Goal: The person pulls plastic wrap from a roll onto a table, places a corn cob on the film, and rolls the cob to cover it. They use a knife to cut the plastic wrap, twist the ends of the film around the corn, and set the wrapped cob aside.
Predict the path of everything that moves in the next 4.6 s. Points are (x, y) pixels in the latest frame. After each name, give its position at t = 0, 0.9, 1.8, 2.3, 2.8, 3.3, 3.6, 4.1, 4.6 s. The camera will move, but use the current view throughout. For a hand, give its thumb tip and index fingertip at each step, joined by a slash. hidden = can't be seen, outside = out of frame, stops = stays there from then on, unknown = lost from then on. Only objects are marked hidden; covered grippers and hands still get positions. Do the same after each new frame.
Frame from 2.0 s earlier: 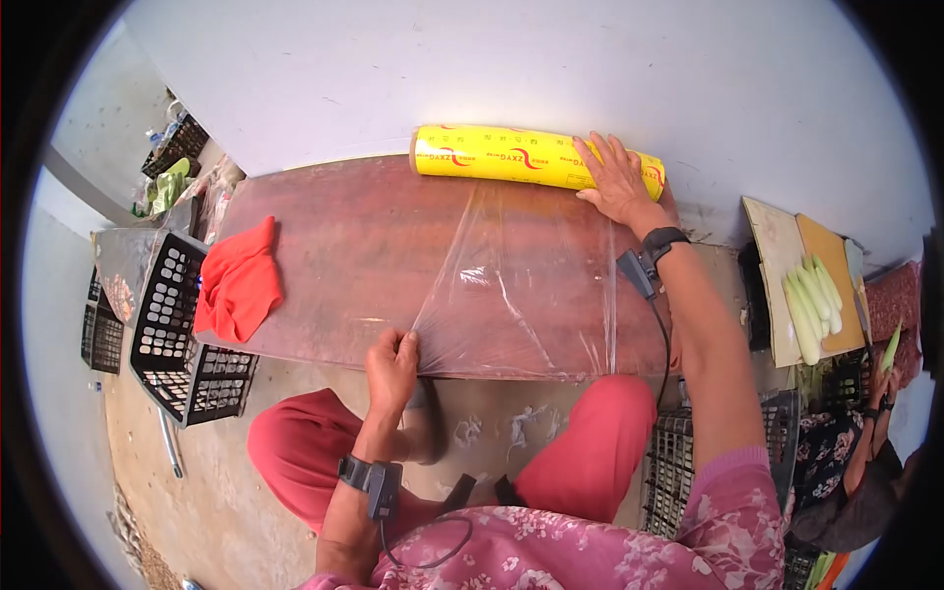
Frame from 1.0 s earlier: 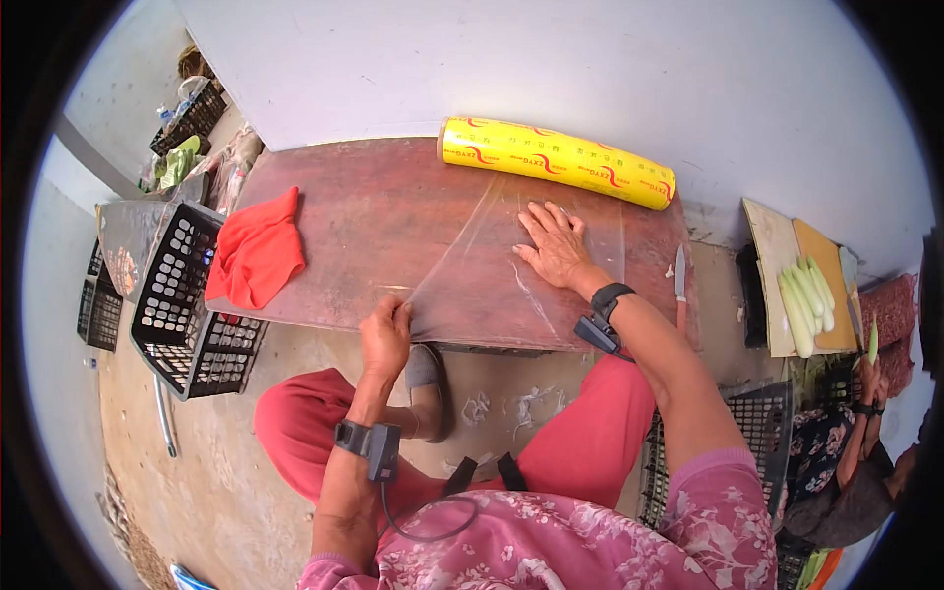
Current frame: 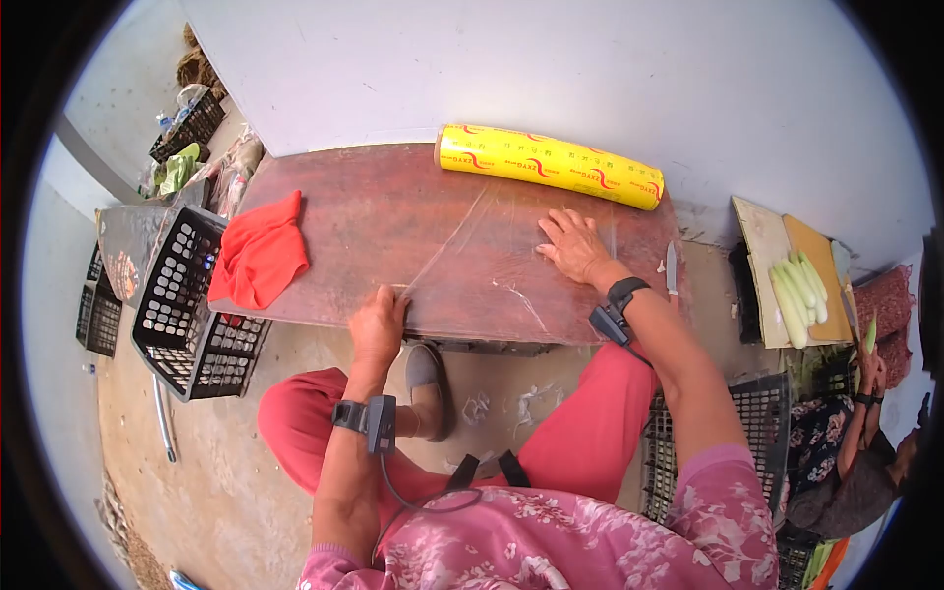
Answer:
left hand: (404, 298)/(391, 303) (417, 296)/(422, 304) (470, 322)/(465, 323) (446, 336)/(442, 336) (432, 340)/(430, 341) (449, 343)/(448, 344) (431, 341)/(428, 344) (414, 342)/(412, 341) (420, 344)/(416, 344)

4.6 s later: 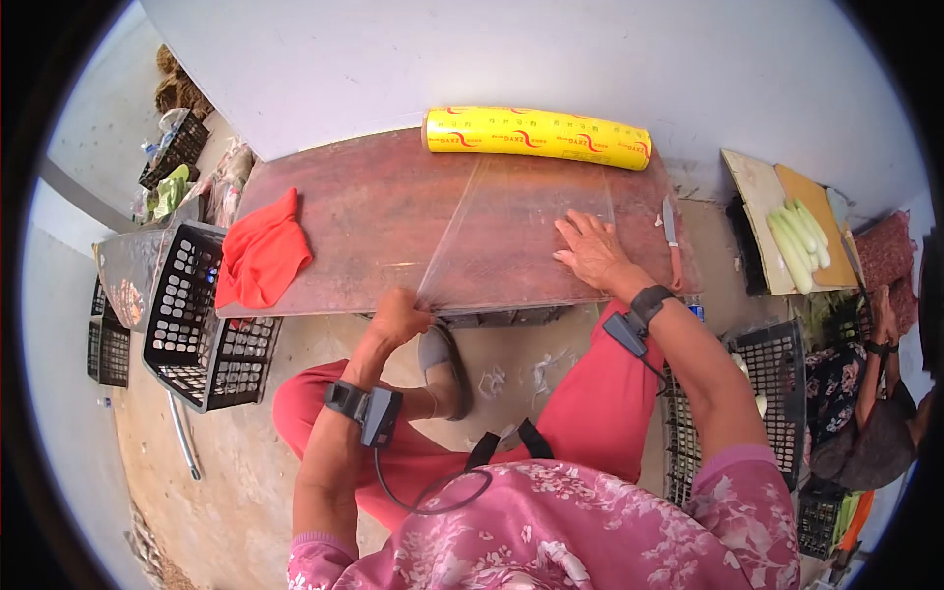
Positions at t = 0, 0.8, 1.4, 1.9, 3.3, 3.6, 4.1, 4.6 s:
left hand: (428, 320)/(425, 321) (438, 312)/(433, 313) (435, 315)/(431, 313) (428, 311)/(424, 311) (422, 299)/(417, 301) (418, 295)/(413, 296) (419, 299)/(416, 302) (404, 281)/(404, 297)
right hand: (559, 255)/(562, 224) (555, 300)/(554, 307) (544, 294)/(539, 301) (565, 307)/(566, 312) (581, 320)/(576, 327) (569, 333)/(566, 336) stops

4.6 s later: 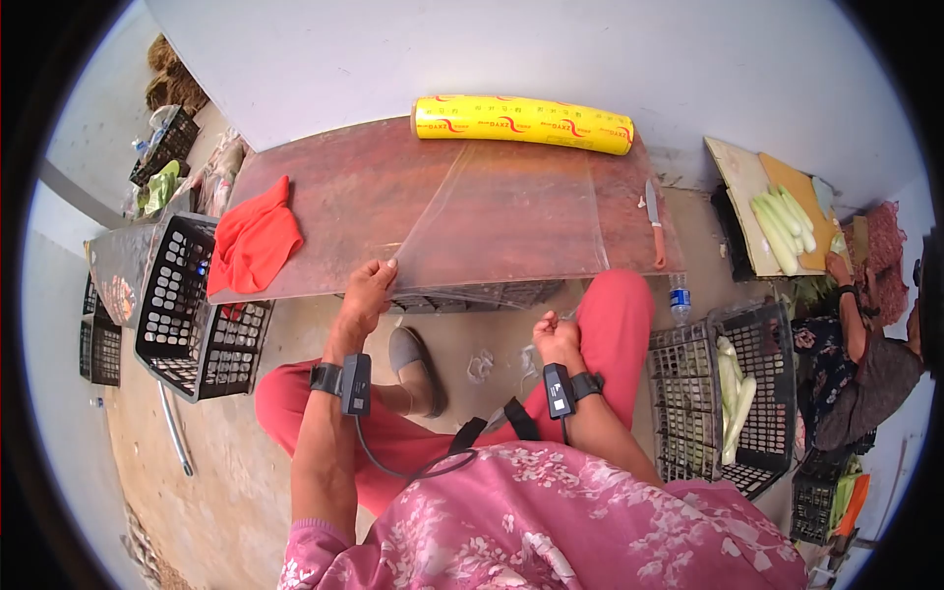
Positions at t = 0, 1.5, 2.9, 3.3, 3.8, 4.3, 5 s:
clear sheet of plastic film: (509, 217) (505, 218) (504, 222) (501, 221) (494, 205) stops
pale green corn cob: (774, 237) (774, 237) (770, 238) (749, 234) (488, 233) (472, 254) (471, 253)
left hand: (393, 259)/(393, 275) (385, 258)/(376, 268) (378, 260)/(373, 278) (375, 259)/(372, 274) (365, 241)/(369, 260) (361, 242)/(366, 251) (358, 238)/(364, 246)
right hand: (555, 318)/(554, 312) (512, 299)/(510, 303) (771, 265)/(788, 254) (743, 260)/(752, 252) (528, 260)/(529, 221) (523, 272)/(504, 236) (501, 272)/(502, 239)

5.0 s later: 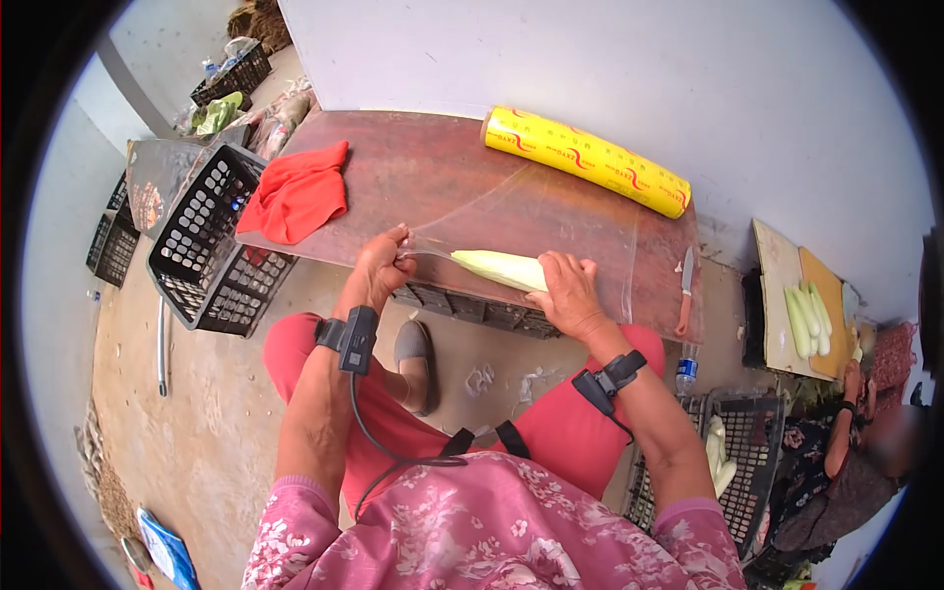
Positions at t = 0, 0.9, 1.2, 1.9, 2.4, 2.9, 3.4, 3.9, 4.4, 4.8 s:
pale green corn cob: (512, 271) (515, 270) (518, 273) (527, 275) (532, 272) (532, 271) (533, 274) stops
left hand: (403, 223)/(407, 232) (403, 220)/(407, 222) (408, 215)/(412, 216) (387, 217)/(387, 215) (384, 212)/(385, 208) stops
right hand: (532, 297)/(543, 265) (535, 280)/(544, 272) (540, 276)/(544, 273) (545, 320)/(551, 268) (572, 325)/(567, 273) (577, 310)/(567, 270) (586, 310)/(576, 282) (591, 314)/(577, 285) (600, 301)/(582, 282) (602, 296)/(583, 279)

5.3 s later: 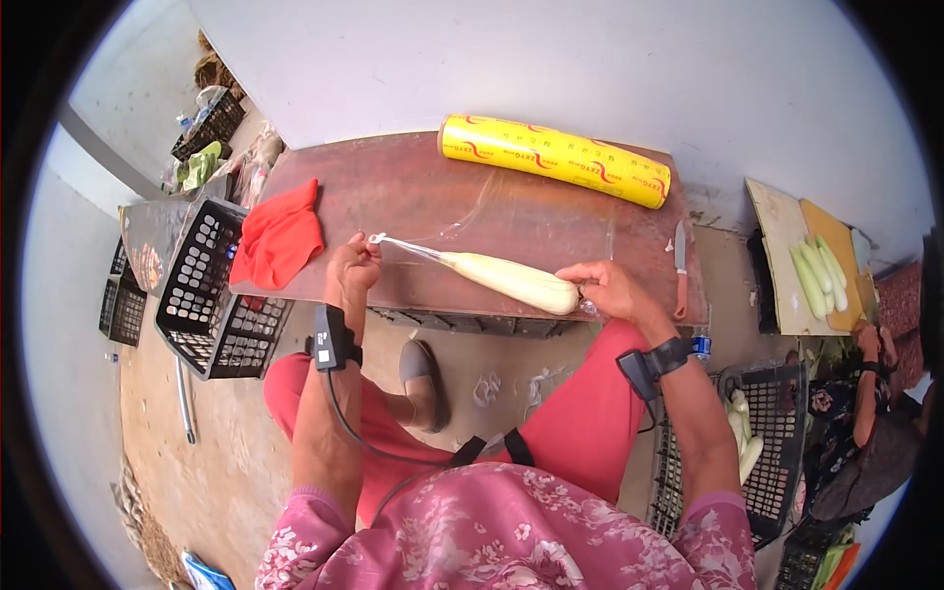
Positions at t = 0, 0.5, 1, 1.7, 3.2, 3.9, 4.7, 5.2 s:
left hand: (366, 241)/(358, 232) (359, 256)/(354, 245) (373, 238)/(367, 229) (458, 251)/(410, 221) (460, 258)/(446, 257) (453, 263)/(439, 259) (461, 275)/(436, 264) (441, 263)/(434, 260)
right hand: (582, 292)/(557, 278) (580, 288)/(555, 277) (580, 289)/(554, 276) (579, 282)/(556, 276) (578, 279)/(570, 284) (574, 286)/(568, 288) (563, 262)/(574, 270) (561, 270)/(572, 276)

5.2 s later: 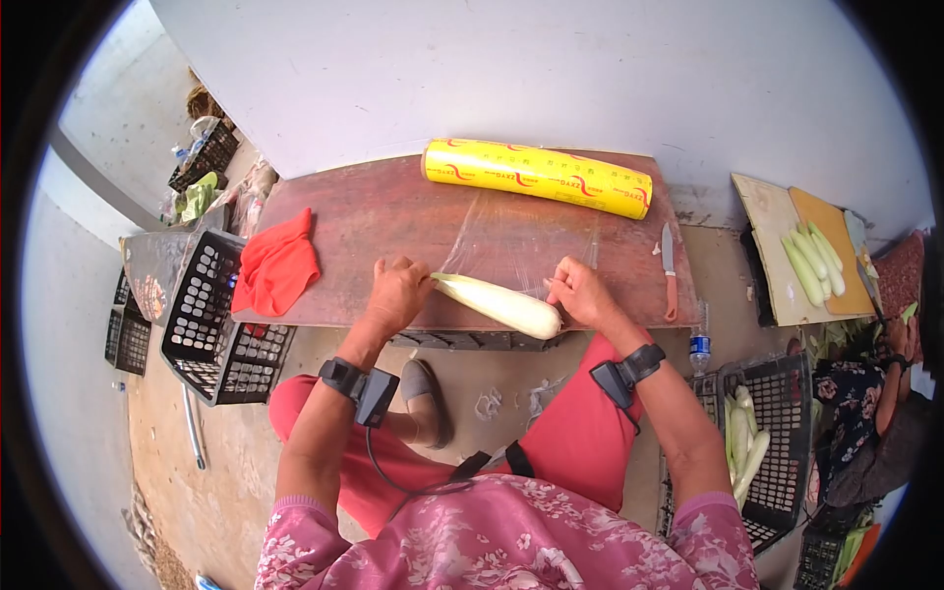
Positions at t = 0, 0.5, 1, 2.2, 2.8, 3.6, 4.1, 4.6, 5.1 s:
clear sheet of plastic film: (527, 246) (525, 247) (525, 246) (522, 248) (519, 245) (512, 248) stops
pale green corn cob: (500, 304) (500, 302) (500, 303) (500, 302) (495, 302) (478, 303) (479, 304) (483, 296) (483, 295)
left hand: (431, 284)/(424, 281) (425, 284)/(418, 289) (426, 291)/(416, 292) (437, 290)/(447, 289) (437, 290)/(441, 290) (409, 295)/(413, 290) (406, 297)/(410, 296) (392, 283)/(395, 285) (387, 289)/(394, 287)
right hand: (547, 282)/(559, 287) (544, 298)/(558, 294) (542, 298)/(555, 297) (570, 296)/(572, 294) (544, 301)/(545, 268) (519, 323)/(512, 290) (512, 334)/(512, 292) (514, 319)/(513, 285) (512, 323)/(517, 285)

